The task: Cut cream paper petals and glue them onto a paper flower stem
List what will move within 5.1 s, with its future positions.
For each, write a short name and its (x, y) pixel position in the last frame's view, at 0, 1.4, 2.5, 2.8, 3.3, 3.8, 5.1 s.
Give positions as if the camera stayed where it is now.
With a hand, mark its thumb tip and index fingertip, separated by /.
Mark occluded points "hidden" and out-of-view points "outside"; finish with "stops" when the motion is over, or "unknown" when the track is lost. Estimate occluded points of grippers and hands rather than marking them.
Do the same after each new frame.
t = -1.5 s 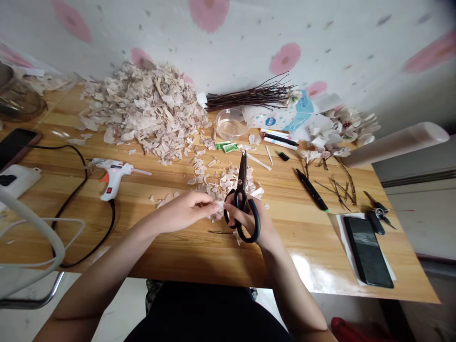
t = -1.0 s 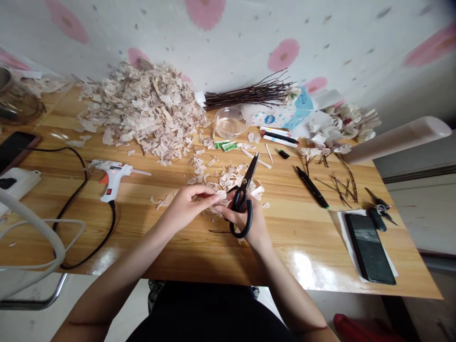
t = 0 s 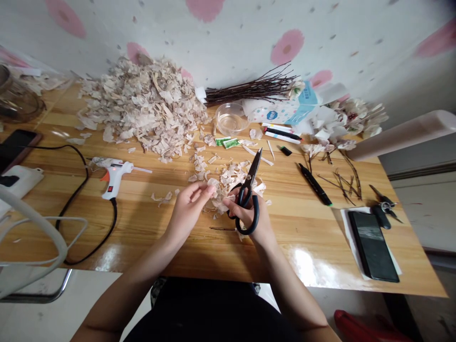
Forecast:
black scissors: (246, 192) (242, 203) (231, 233) (231, 235) (231, 237) (236, 235) (238, 241)
cream paper petal: (213, 184) (218, 205) (215, 206) (214, 207) (213, 211) (213, 211) (218, 199)
left hand: (214, 187)/(214, 192) (221, 210)/(218, 212) (216, 204)/(211, 210) (215, 203)/(210, 210) (215, 205)/(208, 209) (214, 208)/(208, 213) (218, 197)/(212, 207)
right hand: (221, 200)/(231, 197) (220, 209)/(228, 211) (240, 252)/(220, 246) (240, 255)/(223, 253) (236, 259)/(231, 256) (227, 253)/(243, 256) (237, 275)/(227, 238)

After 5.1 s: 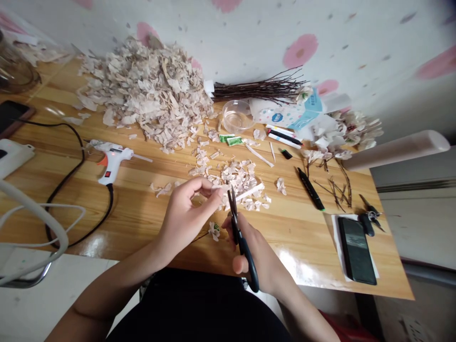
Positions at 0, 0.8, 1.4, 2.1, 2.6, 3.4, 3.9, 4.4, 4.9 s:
black scissors: (238, 235) (233, 234) (252, 204) (247, 221) (232, 227) (233, 232) (237, 232) stops
cream paper petal: (223, 192) (221, 197) (226, 203) (223, 200) (223, 200) (221, 202) (219, 198) (220, 202) (221, 205)
left hand: (223, 190)/(216, 199) (223, 196)/(216, 204) (230, 209)/(222, 213) (224, 201)/(220, 201) (225, 202)/(219, 206) (226, 205)/(218, 209) (222, 202)/(217, 205) (222, 205)/(217, 209) (221, 210)/(219, 212)
right hand: (239, 266)/(226, 231) (240, 266)/(222, 245) (232, 210)/(230, 211) (268, 262)/(226, 227) (250, 262)/(214, 240) (246, 259)/(225, 250) (248, 262)/(231, 250) (254, 263)/(228, 248) (254, 262)/(233, 252)

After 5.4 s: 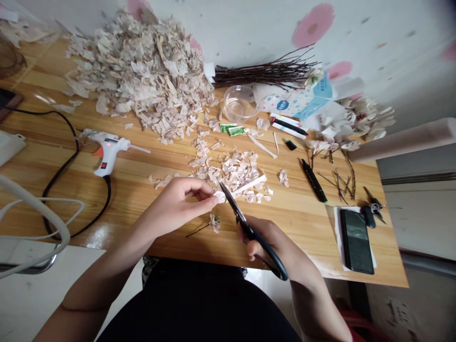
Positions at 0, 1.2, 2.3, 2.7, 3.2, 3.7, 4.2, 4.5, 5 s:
black scissors: (245, 226) hidden (242, 230) (245, 228) (260, 197) (246, 208) (234, 215) stops
cream paper petal: (219, 197) (223, 194) (223, 197) (224, 195) (231, 204) (226, 192) (227, 183) stops
left hand: (222, 200)/(217, 203) (226, 196)/(218, 196) (228, 200)/(219, 203) (225, 199)/(219, 199) (229, 205)/(228, 209) (227, 191)/(224, 193) (225, 185)/(222, 187) (225, 185)/(222, 186) (223, 184)/(219, 186)

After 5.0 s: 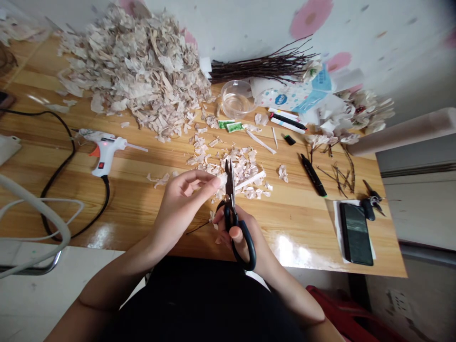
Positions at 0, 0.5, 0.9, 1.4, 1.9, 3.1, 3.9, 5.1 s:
black scissors: (232, 211) (245, 216) (238, 224) (241, 225) (246, 231) (293, 199) stops
cream paper petal: (222, 180) (217, 186) (218, 189) (220, 190) (223, 196) (215, 181) (225, 196) (207, 200)
left hand: (221, 180)/(217, 182) (220, 187)/(215, 191) (221, 193)/(219, 197) (222, 194)/(220, 196) (227, 200)/(221, 206) (217, 182)/(212, 184) (226, 194)/(223, 199) (209, 193)/(205, 201)
right hand: (233, 232)/(215, 224) (275, 255)/(227, 227) (269, 262)/(227, 243) (263, 258)/(232, 246) (261, 256)/(237, 251) (292, 200)/(298, 204) (228, 196)/(228, 201) (210, 199)/(210, 205)

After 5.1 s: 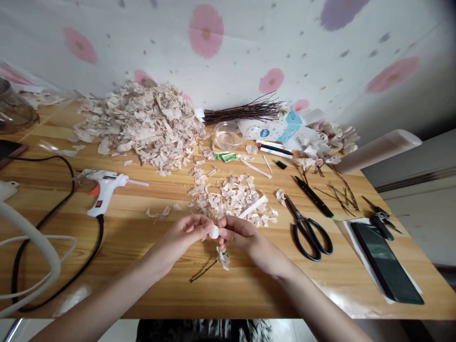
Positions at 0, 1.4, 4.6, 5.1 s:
cream paper petal: (214, 232) (125, 206) (132, 195) (122, 203)
white hot glue gun: (105, 186) (135, 189) (190, 234) (124, 190)
left hand: (215, 222)/(211, 233) (126, 208)/(126, 215) (119, 192)/(124, 195) unknown
right hand: (217, 229)/(218, 237) (123, 200)/(122, 207) (164, 258)/(161, 248) (110, 199)/(108, 198)

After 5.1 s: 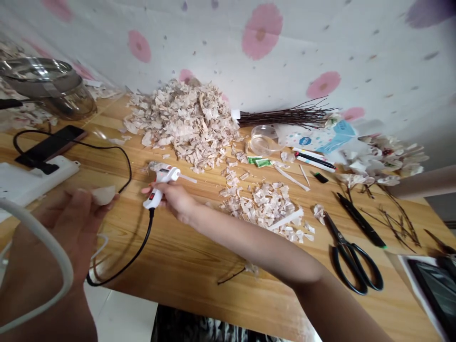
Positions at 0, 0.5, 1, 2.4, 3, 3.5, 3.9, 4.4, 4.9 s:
cream paper petal: (175, 194) (166, 201) (208, 211) (280, 237) (275, 236) (275, 233) (275, 234) (274, 236) (269, 240)
paper flower on twig stem: (246, 270) (246, 270) (246, 270) (298, 231) (290, 233) (289, 237) (287, 239) (285, 239) (282, 241)
right hand: (152, 187)/(153, 186) (238, 281)/(253, 305) (247, 264)/(254, 275) (273, 244)/(272, 248) (266, 246)/(265, 247) (265, 245)/(265, 248) (264, 245)/(263, 248) (266, 244)/(268, 241) (265, 246)/(267, 245)

